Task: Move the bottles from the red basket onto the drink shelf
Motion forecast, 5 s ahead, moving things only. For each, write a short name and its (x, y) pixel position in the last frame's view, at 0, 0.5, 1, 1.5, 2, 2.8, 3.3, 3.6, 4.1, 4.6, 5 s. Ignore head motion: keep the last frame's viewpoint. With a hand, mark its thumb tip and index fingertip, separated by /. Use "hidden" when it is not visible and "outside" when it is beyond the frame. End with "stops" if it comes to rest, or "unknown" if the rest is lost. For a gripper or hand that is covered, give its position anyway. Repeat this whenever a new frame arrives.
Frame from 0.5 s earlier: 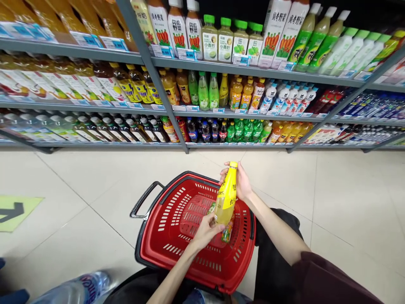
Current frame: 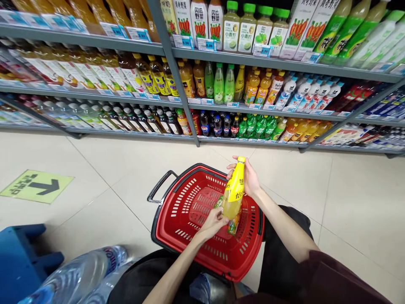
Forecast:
yellow Schweppes bottle: (234, 191) (236, 192) (235, 188) (229, 189) (233, 190) (233, 191) (234, 193) (234, 194) (235, 193) (231, 192) (227, 198)
left hand: (229, 219)/(235, 215) (231, 220)/(235, 216) (234, 219)/(234, 202) (232, 215)/(231, 202) (231, 216)/(233, 201) (233, 218)/(234, 201) (234, 218)/(234, 200) (235, 218)/(234, 203) (235, 220)/(239, 206) (230, 216)/(236, 204) (224, 214)/(241, 209)
right hand: (245, 157)/(234, 158) (247, 157)/(235, 156) (249, 157)/(241, 157) (242, 158)/(235, 159) (239, 161)/(230, 161) (237, 163)/(231, 160) (238, 162)/(231, 161) (239, 162)/(232, 160) (238, 164)/(231, 161) (234, 168)/(232, 158) (231, 171)/(225, 163)

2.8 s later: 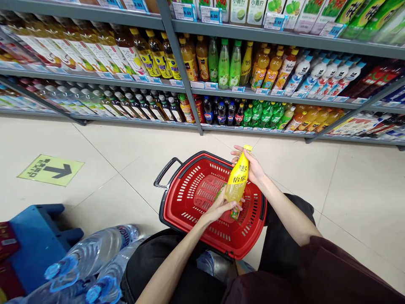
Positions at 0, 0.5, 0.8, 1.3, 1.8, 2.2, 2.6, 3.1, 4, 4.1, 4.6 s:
yellow Schweppes bottle: (237, 177) (238, 179) (238, 180) (240, 179) (235, 178) (233, 183) stops
left hand: (237, 203)/(238, 187) (238, 203)/(238, 186) (239, 203)/(237, 189) (238, 205)/(242, 192) (234, 201)/(240, 190) (228, 198)/(244, 195) (238, 205)/(246, 203) (236, 200)/(244, 200) stops
right hand: (242, 149)/(235, 147) (243, 149)/(236, 147) (244, 148)/(236, 147) (243, 150)/(235, 148) (239, 154)/(236, 145) (235, 157)/(229, 150) (227, 165)/(223, 155) (228, 162)/(224, 155) (229, 161)/(224, 156) (230, 160)/(224, 156) (231, 159)/(225, 160)

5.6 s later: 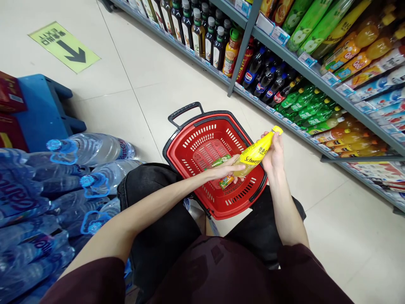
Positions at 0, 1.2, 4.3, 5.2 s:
yellow Schweppes bottle: (254, 155) (245, 160) (334, 36) (339, 33)
right hand: (277, 132)/(274, 133) (267, 134)/(274, 140) (325, 37)/(343, 32) (214, 171)/(215, 165)

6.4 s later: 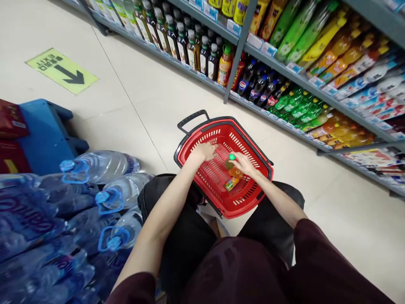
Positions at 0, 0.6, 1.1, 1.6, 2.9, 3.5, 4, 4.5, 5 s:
green apple soda bottle: (230, 163) (256, 151) (267, 141) (276, 147) (274, 140) (275, 143) (275, 142) (276, 143) (271, 147)
left hand: (217, 156)/(217, 149) (241, 173)/(246, 160) (249, 167)/(252, 154) (258, 174)/(262, 166) (254, 156)/(254, 150) (253, 152)/(259, 163) (253, 152)/(258, 163) (254, 154)/(259, 160) (256, 170)/(252, 155)
right hand: (229, 163)/(227, 158) (261, 137)/(262, 130) (286, 124)/(283, 118) (290, 123)/(278, 121) (296, 125)/(285, 119) (297, 125)/(282, 118) (296, 124)/(285, 117) (296, 122)/(286, 118) (281, 123)/(272, 125)

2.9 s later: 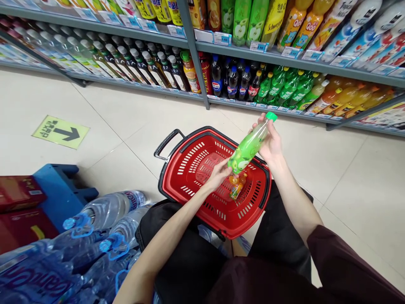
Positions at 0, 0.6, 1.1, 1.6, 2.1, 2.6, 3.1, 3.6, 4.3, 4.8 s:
green apple soda bottle: (249, 145) (251, 148) (250, 148) (251, 149) (248, 154) (246, 162) (241, 159) (242, 157) (246, 169) (243, 169)
left hand: (233, 169)/(236, 158) (231, 164)/(246, 172) (230, 164)/(244, 173) (233, 166)/(244, 168) (243, 182)/(237, 163) (241, 189)/(249, 174) (245, 183)/(239, 168) (243, 183)/(241, 167) (238, 210)/(251, 190) (239, 202)/(250, 185)
right hand: (269, 119)/(257, 114) (270, 120)/(253, 113) (269, 119)/(255, 113) (267, 116)/(257, 113) (249, 124)/(244, 127) (249, 130)/(245, 138) (240, 128)/(243, 136) (248, 124)/(249, 130) (258, 129)/(247, 130) (255, 130)/(250, 137)

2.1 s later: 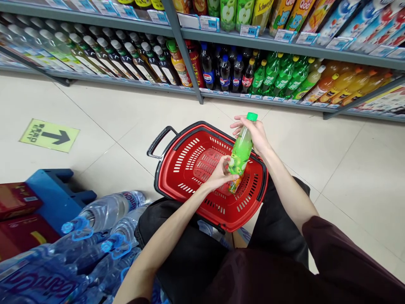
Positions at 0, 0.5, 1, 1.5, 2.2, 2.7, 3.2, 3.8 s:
green apple soda bottle: (242, 148) (239, 157) (235, 154) (235, 152) (237, 164) (233, 164) (223, 145) (217, 142)
left hand: (239, 176)/(233, 158) (237, 184)/(245, 168) (241, 178)/(234, 163) (239, 178)/(237, 161) (233, 205)/(247, 185) (235, 197)/(245, 180) (214, 154)/(222, 155) (206, 149)/(218, 155)
right hand: (241, 116)/(236, 119) (241, 122)/(238, 131) (232, 121)/(237, 130) (241, 116)/(242, 123) (251, 121)/(239, 123) (247, 122)/(242, 130) (232, 119)/(235, 114) (230, 121)/(231, 128)

